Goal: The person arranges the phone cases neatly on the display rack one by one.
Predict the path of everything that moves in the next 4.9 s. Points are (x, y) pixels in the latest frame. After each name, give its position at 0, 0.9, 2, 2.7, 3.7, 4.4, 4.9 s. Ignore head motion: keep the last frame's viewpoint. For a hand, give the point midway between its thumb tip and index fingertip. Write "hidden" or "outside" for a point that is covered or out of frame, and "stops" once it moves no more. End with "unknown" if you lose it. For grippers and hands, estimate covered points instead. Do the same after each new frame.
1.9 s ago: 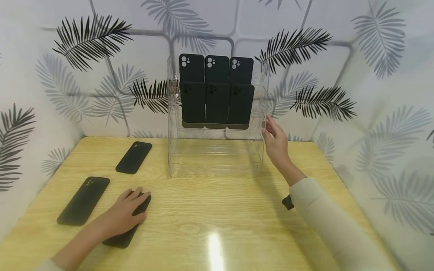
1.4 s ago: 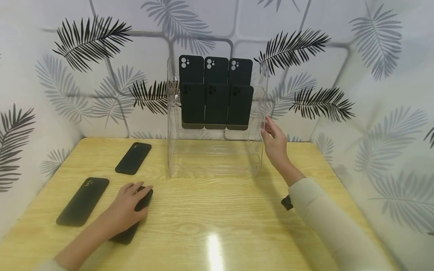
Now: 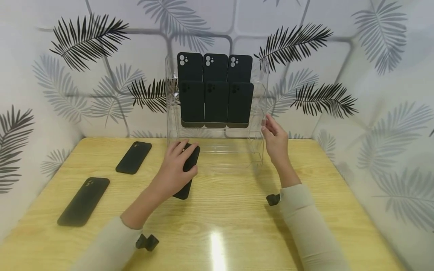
black phone case: (184, 172) (214, 144) (240, 123) (238, 129) stops
left hand: (200, 153) (224, 130) (250, 113) (249, 118) (243, 121) (188, 154) (134, 162)

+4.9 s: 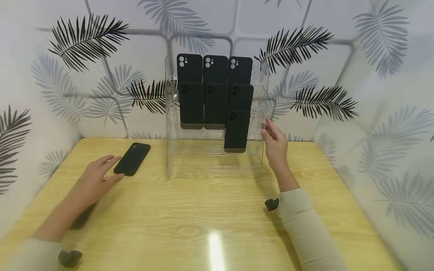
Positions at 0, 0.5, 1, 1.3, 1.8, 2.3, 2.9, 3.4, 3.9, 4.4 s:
black phone case: (83, 206) (83, 206) (83, 204) (86, 203) (84, 199) (97, 187) (132, 172) (154, 158) (177, 149) (198, 137)
left hand: (133, 164) (114, 179) (115, 184) (118, 183) (115, 177) (126, 166) (154, 153) (173, 142) (195, 131) (213, 121)

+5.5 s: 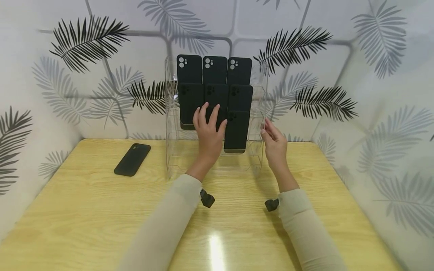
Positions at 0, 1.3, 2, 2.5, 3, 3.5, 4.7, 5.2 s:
left hand: (223, 115) (225, 118) (206, 127) (165, 145) (153, 151) (151, 147) (156, 148) (154, 147)

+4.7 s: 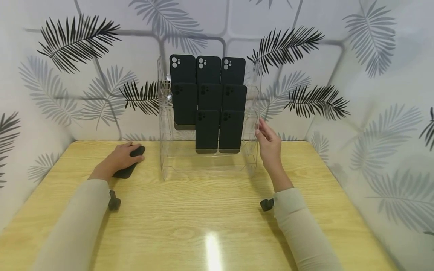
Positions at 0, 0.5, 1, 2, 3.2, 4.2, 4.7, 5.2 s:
black phone case: (128, 161) (128, 162) (126, 160) (133, 152) (167, 124) (181, 120) (182, 126) (183, 131)
left hand: (150, 149) (148, 148) (146, 145) (150, 135) (183, 110) (194, 105) (195, 111) (196, 116)

